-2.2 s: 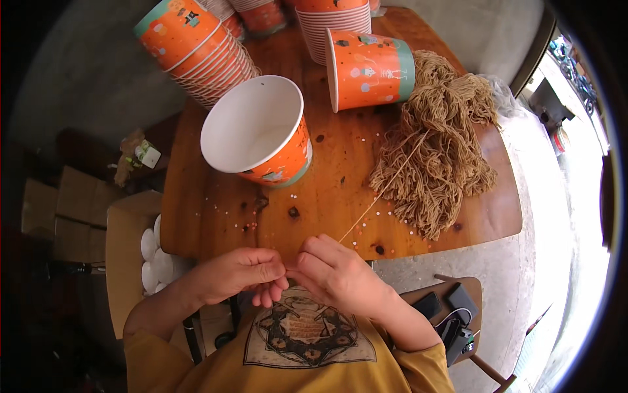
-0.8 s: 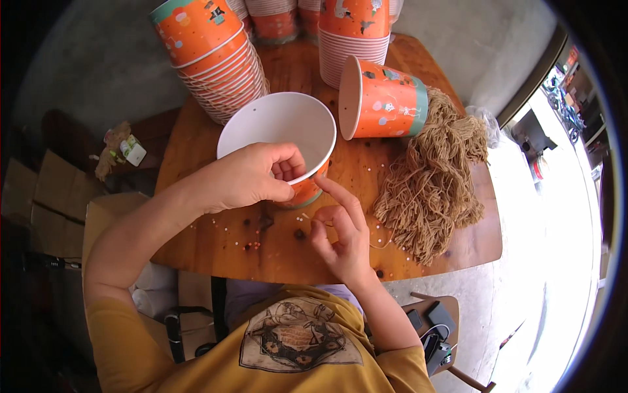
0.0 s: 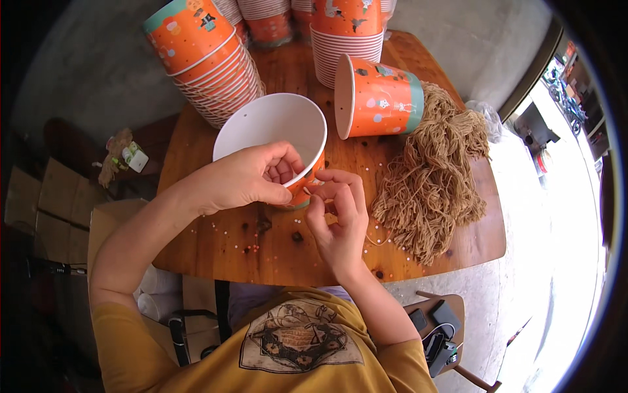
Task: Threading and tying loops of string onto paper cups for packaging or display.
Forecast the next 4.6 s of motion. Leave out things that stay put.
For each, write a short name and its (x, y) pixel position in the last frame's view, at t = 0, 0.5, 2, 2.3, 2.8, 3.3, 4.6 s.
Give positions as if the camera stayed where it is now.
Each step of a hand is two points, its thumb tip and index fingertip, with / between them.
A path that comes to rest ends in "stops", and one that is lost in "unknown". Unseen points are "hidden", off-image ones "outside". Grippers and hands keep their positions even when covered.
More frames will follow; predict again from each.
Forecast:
orange paper cup with white interior: (272, 147) (273, 148) (261, 150) (263, 150) (266, 152) (237, 166) (246, 170)
piece of tan twine: (336, 213) (331, 207) (308, 158) (309, 170) (321, 164) (298, 173) (308, 193)
left hand: (295, 197)/(302, 177) (296, 198)/(309, 176) (297, 173)/(309, 154) (304, 170)/(315, 170) (318, 172)/(322, 179) (291, 185)/(298, 190) (306, 187)/(308, 187)
right hand: (312, 197)/(317, 192) (309, 191)/(313, 189) (306, 165)/(304, 168) (315, 168)/(316, 164) (333, 121)/(319, 123) (308, 156)/(303, 154) (315, 191)/(323, 195)

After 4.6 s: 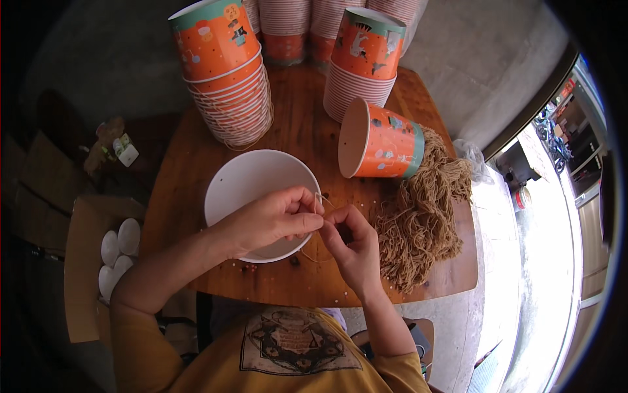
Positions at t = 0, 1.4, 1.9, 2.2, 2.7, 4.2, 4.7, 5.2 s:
orange paper cup with white interior: (263, 199) (271, 203) (274, 201) (276, 197) stops
piece of tan twine: (316, 226) (325, 233) (321, 236) (319, 236) (314, 240) (320, 236) stops
left hand: (317, 221)/(316, 221) (310, 228)/(316, 213) (313, 234)/(324, 208) (312, 231)/(313, 224) (310, 230)/(313, 223) (315, 227)/(322, 214) (317, 224)/(324, 212) (320, 223)/(325, 212)
right hand: (321, 225)/(327, 229) (345, 217)/(344, 212) (327, 232)/(335, 229) (325, 235)/(334, 233) (320, 240)/(327, 235) (326, 236)/(331, 231) (329, 235)/(331, 233) (329, 231)/(331, 230)

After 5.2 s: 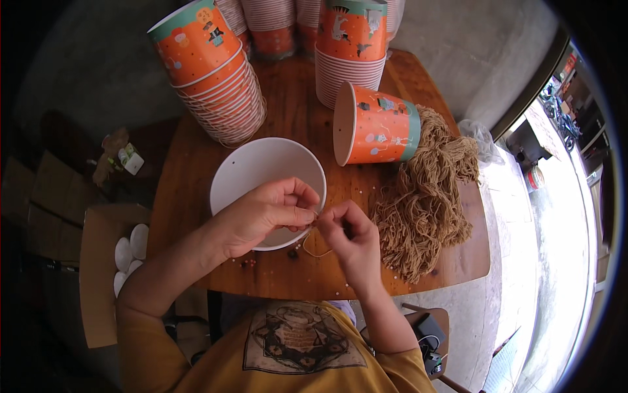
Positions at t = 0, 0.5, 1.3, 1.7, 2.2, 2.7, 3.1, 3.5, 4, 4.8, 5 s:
orange paper cup with white interior: (268, 189) (269, 188) (267, 190) (267, 191) (267, 190) (269, 191) (269, 190) (269, 190) (269, 189) (272, 194) (286, 204)
piece of tan twine: (313, 227) (314, 227) (312, 228) (313, 230) (314, 231) (316, 230) (318, 229) (315, 228) (313, 231) (305, 229) (270, 230)
left hand: (309, 213)/(316, 201) (311, 217)/(316, 202) (295, 219)/(298, 215) (307, 227)/(301, 219) (304, 223)/(303, 216) (304, 219)/(311, 215) (307, 221)/(307, 215) (308, 220)/(309, 214) (306, 219)/(308, 213) (268, 256)/(272, 242) (238, 244)/(245, 240)
right hand: (322, 220)/(323, 219) (323, 222)/(327, 222) (322, 226)/(326, 226) (322, 229)/(326, 227) (324, 230)/(327, 228) (326, 231)/(330, 229) (325, 233)/(330, 228) (317, 228)/(326, 216) (323, 230)/(331, 223) (322, 215)/(320, 208) (281, 216)/(283, 206)

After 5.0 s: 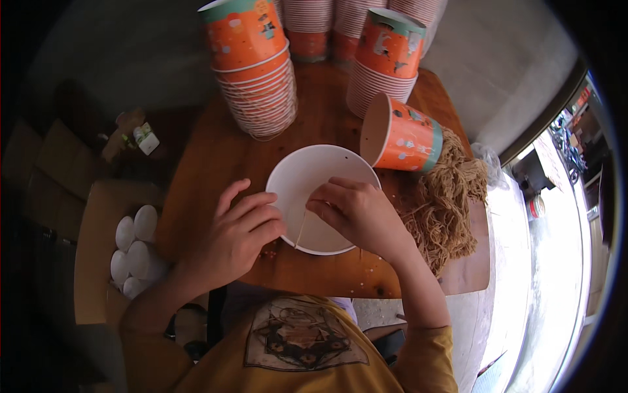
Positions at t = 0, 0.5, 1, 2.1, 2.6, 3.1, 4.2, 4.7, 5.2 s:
orange paper cup with white interior: (322, 198) (314, 189) (316, 185) (310, 180) (310, 181) (291, 179) (297, 182) (287, 178) (286, 177)
piece of tan twine: (302, 222) (293, 199) (304, 192) (302, 196) (331, 172) (338, 178) (335, 177) (335, 183) (333, 182)
left hand: (268, 233)/(276, 230) (293, 207)/(286, 203) (291, 202)/(289, 199) (277, 227)/(280, 218) (252, 198)/(257, 194) (311, 213)/(315, 178) (329, 205)/(323, 191) (311, 215)/(318, 196) (313, 215)/(318, 196)
right hand: (315, 210)/(317, 201) (303, 200)/(309, 195) (311, 185)/(320, 186) (316, 180)/(324, 180) (340, 161)/(334, 163) (386, 161)/(367, 158) (345, 225)/(349, 222) (331, 213)/(340, 213) (327, 210)/(338, 211)

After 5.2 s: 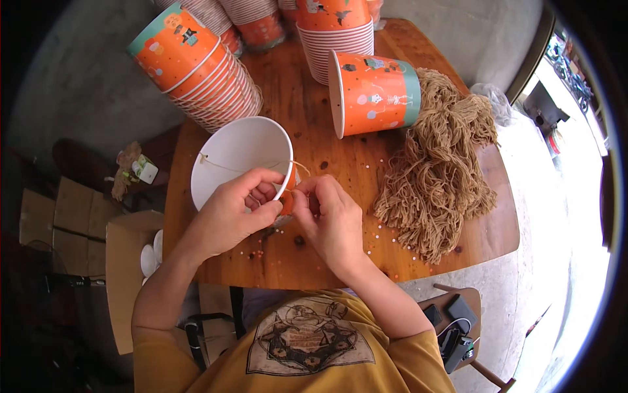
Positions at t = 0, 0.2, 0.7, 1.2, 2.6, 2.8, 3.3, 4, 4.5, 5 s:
piece of tan twine: (294, 163) (294, 164) (289, 162) (283, 166) (309, 204) (307, 194) (269, 173) (281, 175) (282, 175) (286, 172)
right hand: (295, 196)/(308, 194) (298, 195)/(310, 193) (292, 192)/(303, 191) (306, 189)/(308, 178) (325, 200)/(322, 187) (341, 207)/(340, 198) (307, 241)/(308, 220) (296, 201)/(302, 198) (294, 198)/(305, 199) (294, 193)/(304, 195)

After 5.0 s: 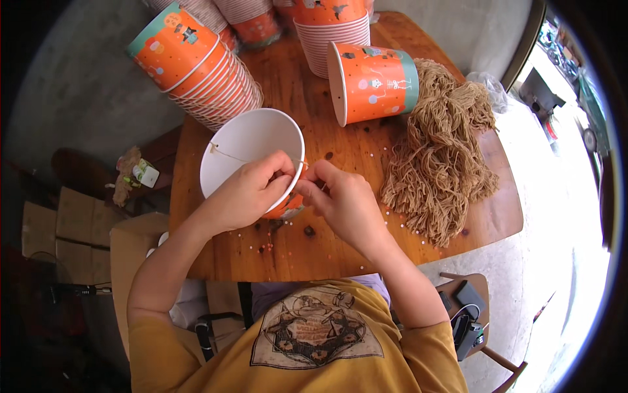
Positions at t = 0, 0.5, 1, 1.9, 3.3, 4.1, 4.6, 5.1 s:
orange paper cup with white interior: (254, 165) (253, 164) (258, 164) (261, 163) (273, 166) (271, 168) (272, 163) (272, 163)
piece of tan twine: (292, 163) (283, 167) (295, 160) (326, 161) (337, 174) (336, 177) (326, 173) (339, 178)
left hand: (286, 179)/(285, 180) (274, 164)/(275, 163) (292, 176)/(304, 162) (319, 180)/(327, 179) (335, 171)/(341, 170) (323, 179)/(323, 169) (318, 188)/(315, 162) (324, 180)/(334, 146)
right hand: (302, 184)/(312, 185) (291, 175)/(299, 174) (297, 167)/(295, 169) (328, 142)/(316, 134) (343, 198)/(338, 189) (366, 178)/(354, 165) (360, 179)/(356, 173) (335, 189)/(341, 177)

